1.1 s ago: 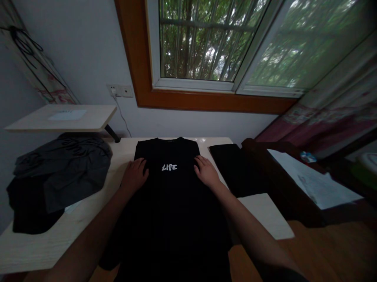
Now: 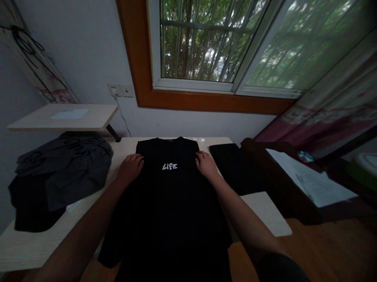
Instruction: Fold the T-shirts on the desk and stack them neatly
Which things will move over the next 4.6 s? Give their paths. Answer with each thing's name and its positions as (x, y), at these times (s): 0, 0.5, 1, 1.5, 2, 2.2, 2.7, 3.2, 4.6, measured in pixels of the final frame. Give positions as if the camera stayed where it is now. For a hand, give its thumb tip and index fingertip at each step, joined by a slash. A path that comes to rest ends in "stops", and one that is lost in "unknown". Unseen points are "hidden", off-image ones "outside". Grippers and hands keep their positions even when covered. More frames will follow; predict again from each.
black sleeveless T-shirt with white LIFE print: (170, 199) (170, 198) (170, 192) (169, 187) (169, 188) (169, 190) (169, 190) (169, 190) (169, 186)
left hand: (143, 161)/(145, 158) (144, 160)/(146, 155) (145, 155)/(147, 148) (144, 151)/(146, 145) (137, 169)/(142, 161) (138, 173)/(143, 164) (137, 178)/(142, 167) (143, 170)/(144, 163) (136, 155)/(137, 150)
right hand: (197, 159)/(196, 153) (197, 156)/(196, 150) (195, 151)/(195, 146) (193, 146)/(193, 141) (198, 154)/(197, 146) (191, 160)/(189, 152) (198, 168)/(197, 161) (198, 166)/(197, 159) (199, 153)/(198, 148)

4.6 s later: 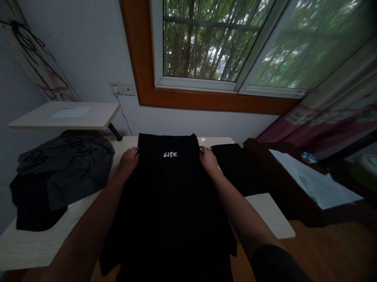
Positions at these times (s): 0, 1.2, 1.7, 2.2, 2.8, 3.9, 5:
black sleeveless T-shirt with white LIFE print: (170, 186) (170, 178) stops
left hand: (138, 155)/(139, 149) (138, 153)/(140, 149) (138, 152)/(135, 144) (132, 175)/(131, 164) (129, 183)/(127, 172) (165, 158)/(167, 150) (143, 194)/(147, 181)
right hand: (201, 153)/(200, 147) (201, 151)/(200, 147) (201, 150)/(201, 145) (204, 172)/(207, 164) (215, 180)/(217, 172) (169, 157)/(169, 149) (198, 190)/(194, 179)

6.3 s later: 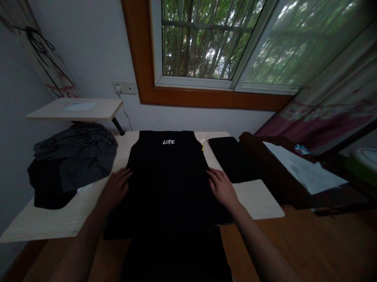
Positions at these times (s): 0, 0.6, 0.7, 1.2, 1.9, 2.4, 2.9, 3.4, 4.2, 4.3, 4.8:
black sleeveless T-shirt with white LIFE print: (169, 168) (169, 168) (169, 168) (169, 168) (169, 168) (169, 168) (169, 168) (169, 168) (169, 162) (169, 161) (169, 158)
left hand: (127, 183)/(133, 173) (128, 181)/(132, 172) (130, 181)/(133, 173) (130, 181)/(133, 172) (130, 180)/(134, 172) (129, 180)/(133, 172) (129, 180)/(133, 172) (131, 179)/(133, 170) (137, 156)/(140, 148) (137, 154)/(140, 147) (136, 161)/(140, 153)
right hand: (210, 180)/(206, 172) (212, 178)/(207, 170) (212, 178)/(206, 170) (211, 178)/(207, 171) (212, 177)/(207, 172) (212, 177)/(207, 171) (211, 177)/(207, 171) (210, 175)/(207, 166) (195, 152)/(194, 147) (195, 151)/(194, 145) (199, 157)/(196, 151)

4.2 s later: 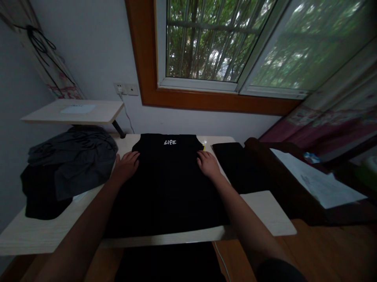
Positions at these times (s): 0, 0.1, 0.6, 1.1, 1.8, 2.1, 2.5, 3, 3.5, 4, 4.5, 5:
left hand: (137, 161)/(141, 153) (138, 159)/(141, 152) (136, 167)/(140, 159) (139, 211)/(144, 205) (162, 217)/(166, 218) (162, 213)/(165, 215) (162, 215)/(164, 216) (141, 218)/(149, 212) (113, 227)/(121, 227) (128, 222)/(124, 230) (141, 184)/(145, 175) (151, 186)/(151, 173)
right hand: (198, 159)/(197, 153) (198, 157)/(197, 151) (202, 163)/(199, 157) (211, 185)/(205, 178) (210, 185)/(204, 178) (187, 209)/(184, 199) (206, 211)/(199, 205) (229, 214)/(228, 215) (233, 216)/(230, 217) (225, 203)/(220, 204) (169, 174)/(170, 162) (206, 173)/(207, 164)

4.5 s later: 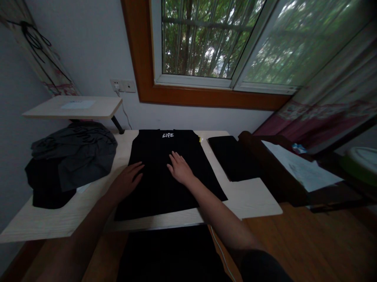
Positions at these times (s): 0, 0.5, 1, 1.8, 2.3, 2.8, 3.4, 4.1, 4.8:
left hand: (142, 175)/(145, 167) (152, 177)/(150, 165) (153, 179)/(153, 168) (152, 179)/(152, 168) (128, 172)/(131, 165) (133, 174)/(133, 170) (136, 175)/(138, 171) (138, 178)/(143, 170) (130, 173)/(131, 167)
right hand: (168, 166)/(168, 155) (203, 164)/(204, 156) (208, 165)/(207, 158) (200, 167)/(200, 158) (203, 169)/(206, 159) (213, 168)/(210, 162) (212, 168)/(207, 161) (196, 159)/(200, 152) (206, 163)/(205, 156)

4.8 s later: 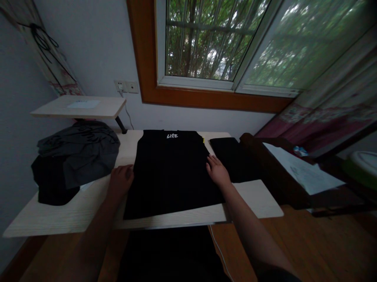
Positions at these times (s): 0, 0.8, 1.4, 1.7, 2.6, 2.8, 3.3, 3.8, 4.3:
black sleeveless T-shirt with white LIFE print: (173, 160) (174, 160) (173, 160) (172, 161) (169, 164) (169, 164) (169, 164) (169, 165) (169, 173)
left hand: (132, 172)/(133, 166) (136, 175)/(136, 166) (134, 195)/(135, 176) (126, 199)/(132, 190) (149, 163)/(150, 156) (150, 159)/(149, 151) (139, 161)/(139, 154) (135, 164)/(136, 158) (134, 173)/(136, 165)
right hand: (207, 164)/(207, 157) (213, 166)/(214, 162) (215, 176)/(215, 169) (216, 179)/(215, 169) (185, 160)/(186, 153) (185, 157)/(188, 150) (197, 158)/(201, 152) (204, 161)/(206, 159) (206, 172)/(208, 167)

